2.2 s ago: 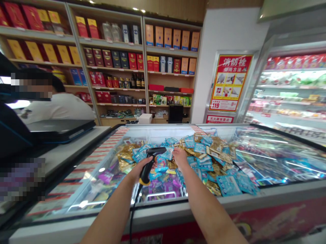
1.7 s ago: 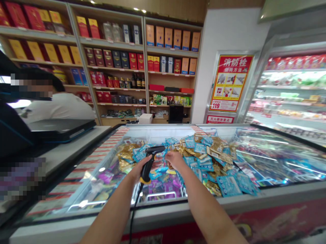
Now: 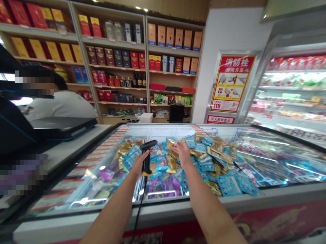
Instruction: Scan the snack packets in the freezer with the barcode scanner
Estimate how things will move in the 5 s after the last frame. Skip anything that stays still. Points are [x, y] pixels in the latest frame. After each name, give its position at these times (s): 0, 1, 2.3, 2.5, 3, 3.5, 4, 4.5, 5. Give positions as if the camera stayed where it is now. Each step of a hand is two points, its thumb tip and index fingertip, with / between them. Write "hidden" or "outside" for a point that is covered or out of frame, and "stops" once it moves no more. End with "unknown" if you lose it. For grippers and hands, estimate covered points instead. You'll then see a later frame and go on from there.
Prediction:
black and yellow barcode scanner: [146, 156] [150, 159] [151, 161] [149, 158] [149, 158] [149, 159] [150, 159] [151, 160] [149, 158]
gold snack packet: [172, 146] [169, 153] hidden hidden hidden hidden hidden hidden hidden
gold snack packet: hidden hidden hidden hidden hidden [167, 153] [178, 146] [175, 144] [171, 148]
left hand: [150, 151]/[153, 151] [154, 153]/[156, 158] [155, 154]/[158, 157] [152, 153]/[155, 156] [153, 152]/[156, 155] [153, 152]/[157, 154] [154, 153]/[158, 155] [156, 155]/[159, 158] [152, 152]/[157, 154]
right hand: [178, 142]/[175, 143] [172, 158]/[169, 151] [176, 149]/[174, 147] [176, 153]/[175, 153] [169, 159]/[170, 151] [167, 160]/[168, 147] [182, 144]/[183, 143] [179, 148]/[180, 145] [175, 149]/[178, 143]

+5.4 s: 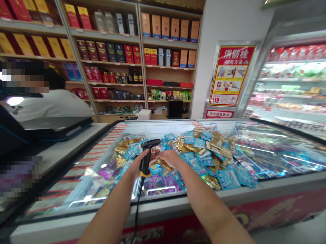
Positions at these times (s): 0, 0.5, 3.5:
right hand: [160, 154]/[159, 159] [162, 165]/[165, 155] [162, 140]/[165, 137]

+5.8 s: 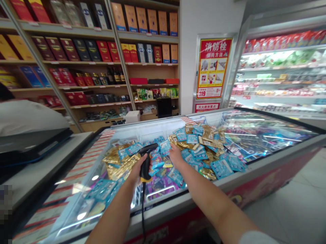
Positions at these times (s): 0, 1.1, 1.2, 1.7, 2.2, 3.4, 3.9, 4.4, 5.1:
blue snack packet: [165, 147] [160, 157] hidden hidden hidden hidden hidden hidden hidden
blue snack packet: hidden hidden hidden [163, 156] [163, 151] [166, 146] [166, 146] [161, 153] hidden
left hand: [147, 155]/[151, 160] [146, 154]/[152, 153] [143, 154]/[150, 153] [146, 156]/[151, 155] [146, 155]/[151, 153] [148, 155]/[154, 157] [149, 155]/[154, 158] [147, 155]/[154, 156] [146, 154]/[152, 154]
right hand: [167, 150]/[166, 143] [166, 152]/[163, 151] [168, 153]/[167, 152] [166, 159]/[163, 155] [166, 153]/[168, 150] [172, 150]/[169, 145] [172, 149]/[169, 145] [165, 153]/[164, 150] [165, 158]/[161, 157]

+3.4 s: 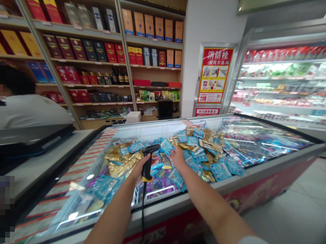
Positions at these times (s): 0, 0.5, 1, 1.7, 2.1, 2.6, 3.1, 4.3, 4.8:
blue snack packet: [167, 146] [167, 147] [162, 153] hidden hidden hidden hidden hidden hidden
blue snack packet: [176, 178] [176, 178] [176, 178] [176, 178] [177, 177] [169, 155] [173, 147] [169, 150] [160, 163]
right hand: [172, 151]/[170, 146] [173, 150]/[170, 146] [166, 153]/[165, 151] [165, 158]/[162, 157] [181, 184]/[180, 168] [173, 160]/[174, 154] [176, 151]/[175, 148] [174, 151]/[173, 148] [162, 164]/[159, 161]

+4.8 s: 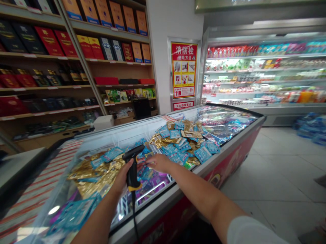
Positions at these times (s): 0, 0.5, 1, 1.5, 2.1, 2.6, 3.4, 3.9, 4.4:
black and yellow barcode scanner: [132, 167] [134, 168] [133, 166] [135, 168] [147, 160] stops
blue snack packet: [178, 158] [178, 158] [174, 162] [161, 148] [160, 148] [157, 151] [157, 155] hidden hidden
left hand: [134, 159]/[140, 159] [136, 159]/[143, 161] [135, 158]/[141, 159] [138, 159]/[143, 161] [148, 151]/[152, 156] [148, 153]/[152, 157] [149, 155]/[153, 158] [150, 154]/[155, 157] [148, 153]/[152, 156]
right hand: [148, 165]/[144, 163] [151, 160]/[146, 155] [174, 169]/[180, 162] [167, 149]/[166, 146] [165, 149]/[162, 147] [164, 149]/[161, 148] [160, 152]/[158, 150] [159, 153]/[156, 150] [162, 155]/[157, 153]

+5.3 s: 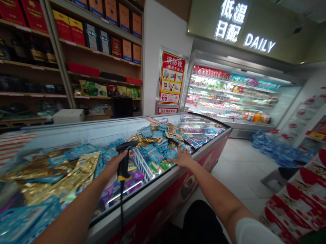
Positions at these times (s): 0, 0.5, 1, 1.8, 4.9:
black and yellow barcode scanner: [123, 159] [123, 160] [114, 155] [109, 155] [114, 158]
blue snack packet: [155, 155] [155, 155] [135, 161] hidden hidden
gold snack packet: hidden hidden hidden [198, 143] [192, 136]
right hand: [168, 160]/[179, 146] [153, 157]/[169, 144] [140, 170]/[140, 158] [179, 141]/[183, 131] [189, 138]/[192, 133]

